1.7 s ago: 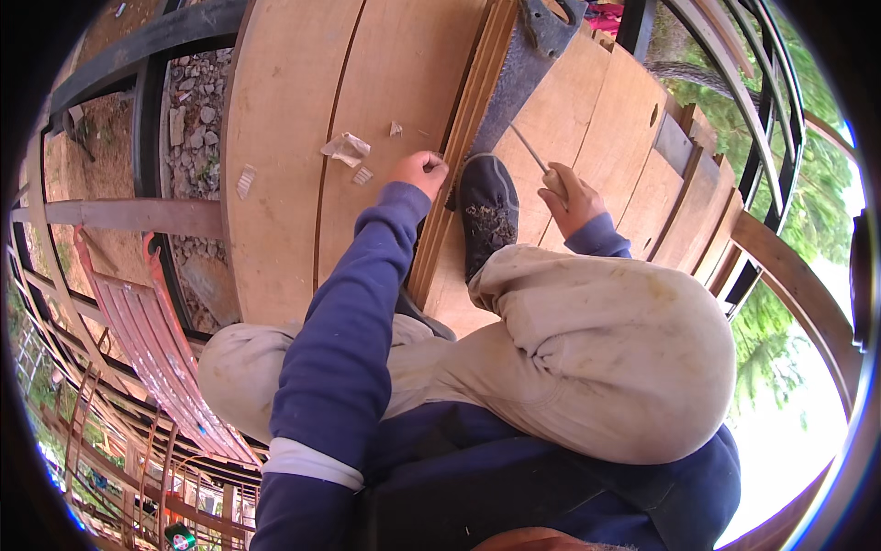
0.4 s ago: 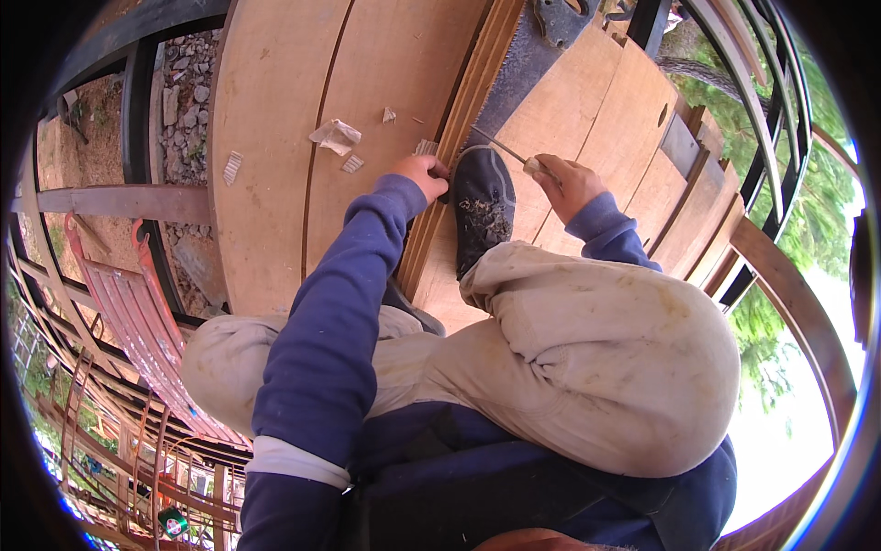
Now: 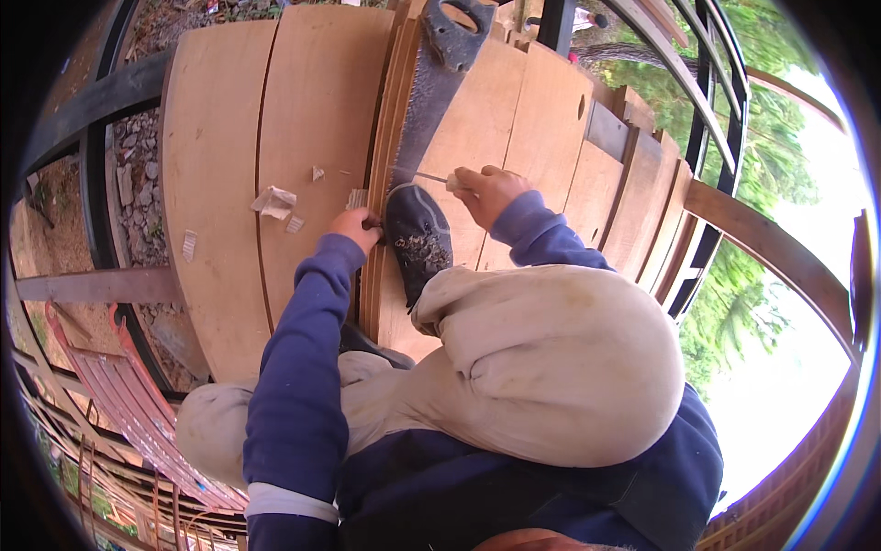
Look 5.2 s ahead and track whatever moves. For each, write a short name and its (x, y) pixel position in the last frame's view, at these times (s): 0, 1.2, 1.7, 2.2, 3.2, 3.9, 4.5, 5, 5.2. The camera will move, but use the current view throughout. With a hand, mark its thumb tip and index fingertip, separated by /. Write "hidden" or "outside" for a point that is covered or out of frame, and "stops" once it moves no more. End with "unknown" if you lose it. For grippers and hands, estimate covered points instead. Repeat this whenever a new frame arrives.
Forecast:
metal file with wooden handle: (440, 180) (453, 173) (454, 178) (448, 170) (450, 171) (452, 175) (417, 162) (450, 182) (448, 180)
left hand: (378, 227)/(374, 222) (413, 192)/(395, 187) (411, 192)/(391, 187) (412, 190)/(392, 188) stops
right hand: (463, 187)/(463, 182) (472, 182)/(466, 164) (474, 187)/(469, 169) (461, 178)/(460, 164) (463, 177)/(460, 165) (467, 184)/(464, 168) (437, 174)/(437, 158) (465, 192)/(463, 176) (464, 188)/(466, 178)

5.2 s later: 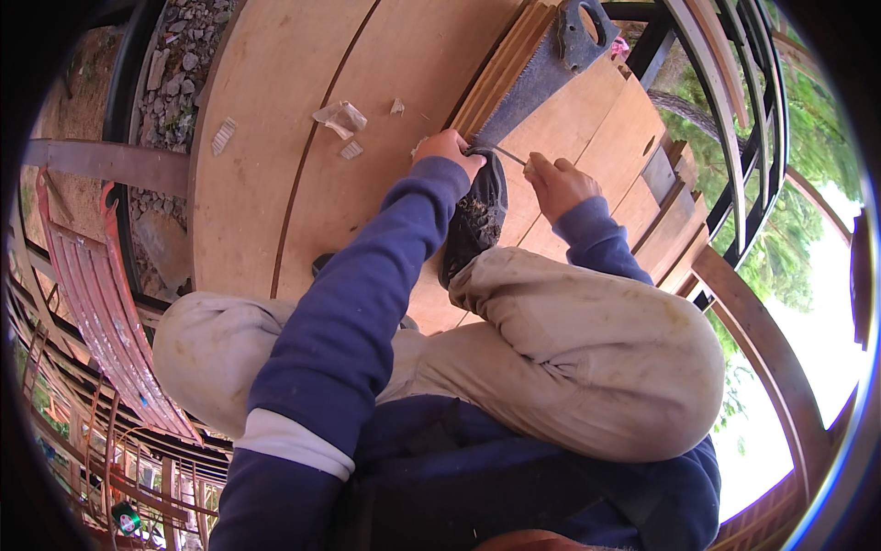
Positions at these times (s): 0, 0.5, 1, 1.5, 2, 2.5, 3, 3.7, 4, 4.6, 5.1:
metal file with wooden handle: (519, 160) (507, 135) (520, 165) (510, 131) (519, 162) (504, 131) (522, 153) (526, 160) (498, 141) (524, 161) (498, 132)
left hand: (481, 157)/(459, 150) (481, 153)/(456, 147) (478, 155)/(457, 155) (482, 149)/(459, 149) (478, 154)/(456, 155) (460, 150)/(446, 152) (441, 176)/(437, 169) (481, 163)/(458, 150) (480, 161)/(454, 149) (472, 177)/(448, 158) (474, 176)/(446, 157)
right hand: (533, 173)/(536, 165) (522, 152)/(526, 141) (531, 176)/(534, 169) (522, 150)/(525, 135) (530, 172)/(535, 167) (519, 146)/(523, 132) (531, 167)/(536, 151) (537, 171)/(539, 163) (515, 153)/(521, 149) (535, 173)/(539, 169) (512, 146)/(517, 135)

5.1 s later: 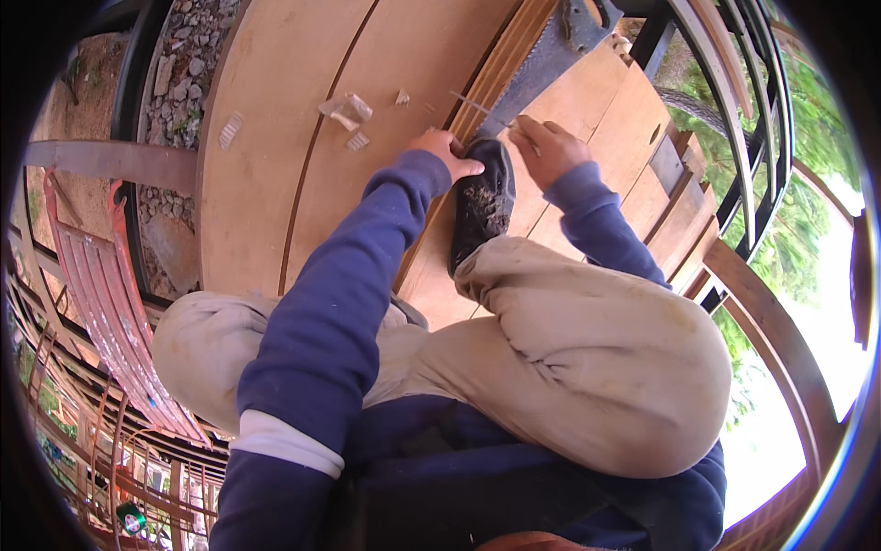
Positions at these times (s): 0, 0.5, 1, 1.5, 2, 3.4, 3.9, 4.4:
metal file with wooden handle: (501, 121) (518, 151) (524, 134) (510, 144) (518, 150) (487, 127) (522, 153) (484, 123)
left hand: (478, 166)/(450, 149) (476, 169)/(449, 152) (479, 160)/(452, 148) (477, 168)/(451, 151) (451, 172)/(444, 165) (482, 148)/(457, 139) stops
right hand: (515, 134)/(520, 124) (528, 163)/(533, 160) (531, 152)/(538, 145) (515, 156)/(525, 153) (528, 161)/(533, 144) (505, 141)/(510, 134) (532, 167)/(535, 153) (504, 139)/(506, 126)

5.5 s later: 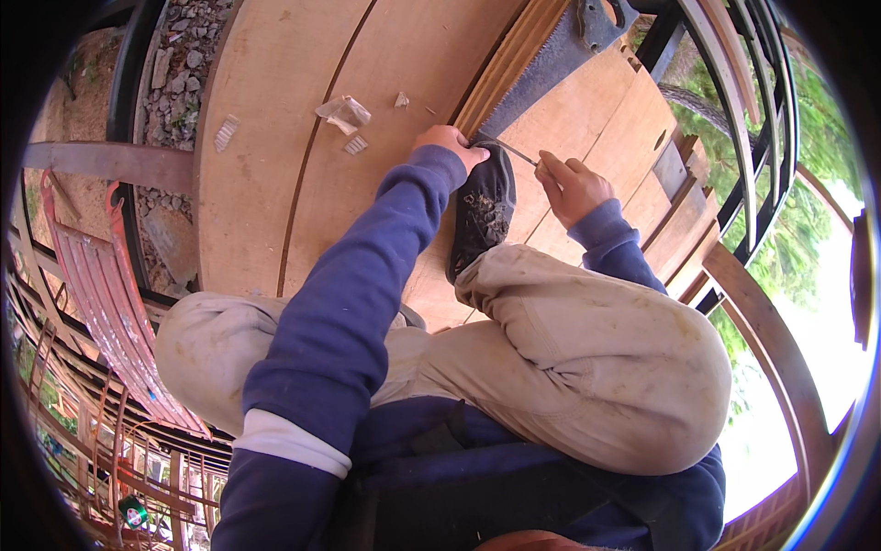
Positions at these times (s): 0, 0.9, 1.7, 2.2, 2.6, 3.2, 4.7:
metal file with wooden handle: (529, 160) (483, 124) (558, 3) (575, 2) (596, 31) (595, 50) (524, 166)
hand saw with dark handle: (553, 62) (553, 62) (547, 60) (553, 67) (567, 85) (569, 95) (577, 85)
left hand: (484, 153)/(461, 150) (433, 154)/(430, 153) (430, 161)/(427, 159) (430, 162)/(428, 160) (426, 160)/(424, 156) (432, 158)/(430, 155) (453, 139)/(444, 141)
right hand: (544, 175)/(543, 158) (497, 143)/(507, 135) (568, 18)/(575, 20) (582, 21)/(590, 27) (596, 54)/(604, 55) (597, 70)/(608, 71) (546, 197)/(537, 165)

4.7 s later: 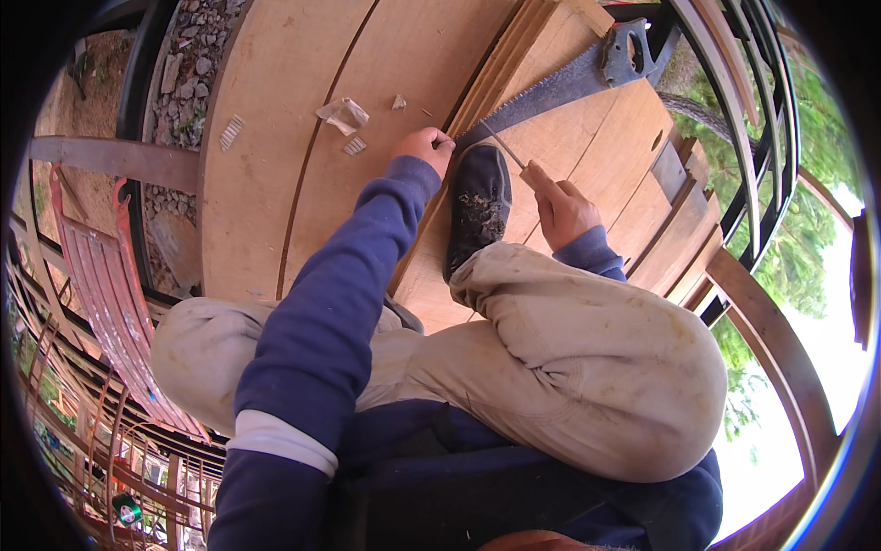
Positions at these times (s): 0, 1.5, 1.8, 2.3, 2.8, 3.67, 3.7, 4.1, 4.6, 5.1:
metal file with wooden handle: (520, 165) (495, 137) (520, 145) (524, 164) (493, 131) (516, 158) (514, 152) (521, 133) (511, 146) (526, 157)
left hand: (451, 141)/(443, 144) (469, 137)/(452, 136) (477, 140)/(460, 139) (480, 140)/(462, 141) (482, 138)/(463, 138) (475, 144)/(460, 144) (478, 142)/(461, 143) stops
right hand: (543, 196)/(533, 164) (526, 172)/(504, 143) (542, 185)/(525, 153) (551, 195)/(534, 167) (524, 157)/(507, 132) (542, 189)/(524, 159) (540, 184)/(521, 154) (544, 172)/(529, 139) (534, 175)/(516, 142) (545, 186)/(533, 152)

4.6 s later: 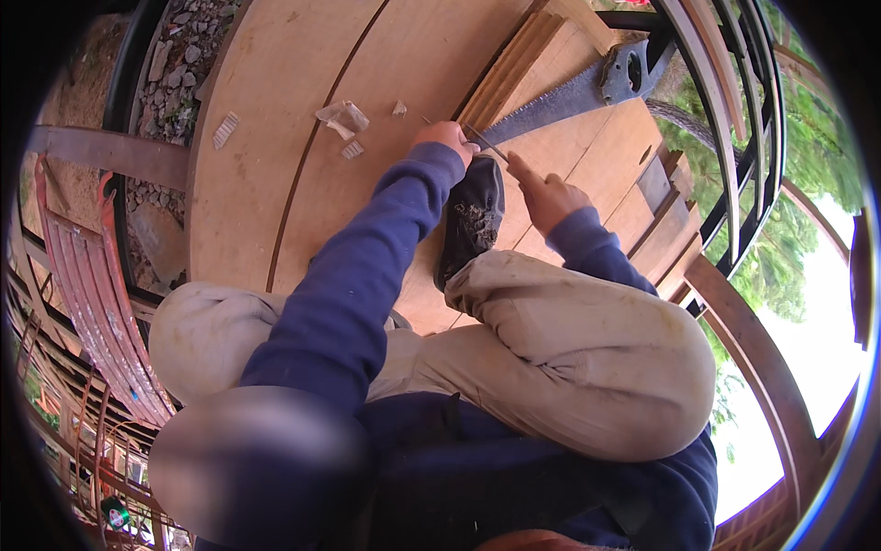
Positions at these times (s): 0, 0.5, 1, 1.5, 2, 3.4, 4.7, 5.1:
metal file with wooden handle: (505, 158) (519, 170) (491, 148) (517, 171) (504, 161) (485, 133) (518, 158) (519, 173)
right hand: (525, 188)/(510, 155) (536, 199)/(526, 166) (512, 173)/(501, 142) (538, 202)/(524, 169) (529, 193)/(511, 160) (516, 168)/(496, 135) (537, 183)/(527, 151) (539, 202)/(528, 168)

